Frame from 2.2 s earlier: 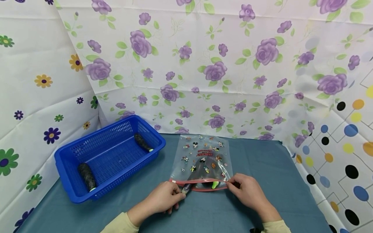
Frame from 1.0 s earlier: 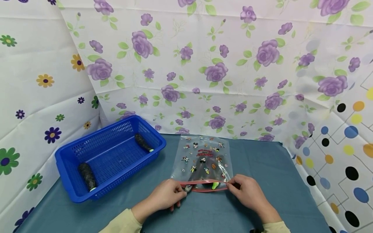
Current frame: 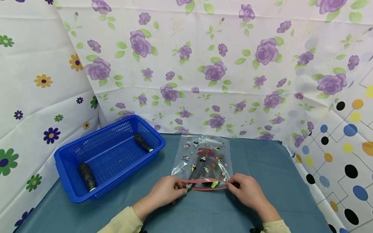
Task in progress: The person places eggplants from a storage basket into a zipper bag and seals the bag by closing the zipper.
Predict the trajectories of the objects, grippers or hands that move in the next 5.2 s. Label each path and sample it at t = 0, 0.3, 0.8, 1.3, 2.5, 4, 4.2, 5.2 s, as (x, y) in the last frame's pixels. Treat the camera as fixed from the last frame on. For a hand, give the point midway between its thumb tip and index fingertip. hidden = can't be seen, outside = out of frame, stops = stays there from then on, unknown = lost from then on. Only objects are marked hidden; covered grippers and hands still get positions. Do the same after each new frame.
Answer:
left hand: (183, 191) (182, 191) (182, 190) (181, 189) (165, 161) (130, 139) (126, 140) (110, 143)

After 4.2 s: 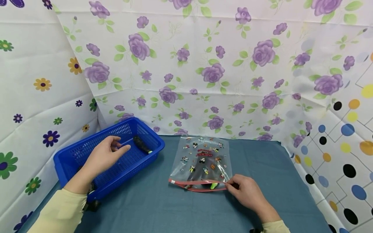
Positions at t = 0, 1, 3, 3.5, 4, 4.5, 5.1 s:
dark eggplant with bright green stem: (87, 179) (87, 179) (91, 176) (93, 174) (101, 164) (104, 162) (108, 157)
left hand: (125, 142) (109, 146) (102, 166) (100, 166) (103, 163) (107, 161) (109, 155)

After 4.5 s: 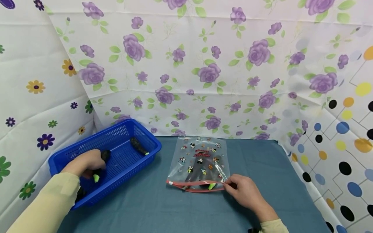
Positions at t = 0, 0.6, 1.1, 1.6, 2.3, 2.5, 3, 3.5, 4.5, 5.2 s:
dark eggplant with bright green stem: (101, 164) (104, 159) (107, 154) (107, 149) (106, 146) (105, 145) (112, 145) (121, 148) (136, 153) (147, 160)
left hand: (103, 163) (106, 157) (108, 152) (107, 144) (107, 141) (106, 140) (113, 140) (122, 141) (136, 147) (148, 153)

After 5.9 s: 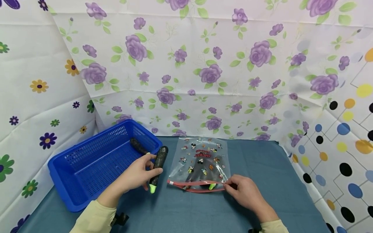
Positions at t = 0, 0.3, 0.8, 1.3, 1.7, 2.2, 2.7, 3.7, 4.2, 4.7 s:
dark eggplant with bright green stem: (159, 168) (162, 172) (166, 178) (169, 183) (171, 187) (171, 191) (170, 196) (167, 204) (172, 204) (175, 203)
left hand: (159, 161) (163, 165) (168, 171) (171, 175) (173, 180) (173, 185) (173, 189) (169, 199) (174, 199) (176, 198)

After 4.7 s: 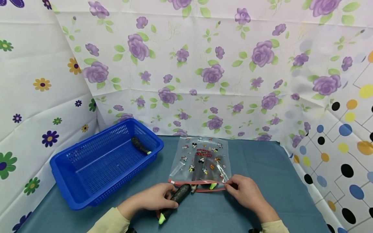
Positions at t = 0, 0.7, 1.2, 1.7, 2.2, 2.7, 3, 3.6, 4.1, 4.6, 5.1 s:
dark eggplant with bright green stem: (175, 202) (178, 197) (180, 194) (180, 193) (182, 191) (182, 190) (183, 188) (183, 187) (184, 185) (185, 184) (186, 182)

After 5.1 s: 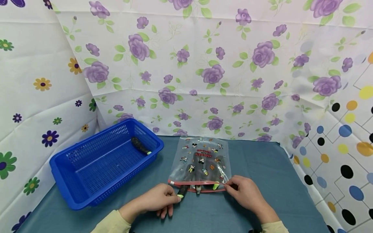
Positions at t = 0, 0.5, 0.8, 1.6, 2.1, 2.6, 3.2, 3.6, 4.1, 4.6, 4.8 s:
dark eggplant with bright green stem: (186, 183) (189, 181) (189, 182) (189, 175) (187, 171) (188, 170) stops
left hand: (177, 201) (180, 198) (181, 201) (182, 198) (179, 196) (178, 191) (182, 186) (183, 186) (184, 185) (184, 178) (184, 175)

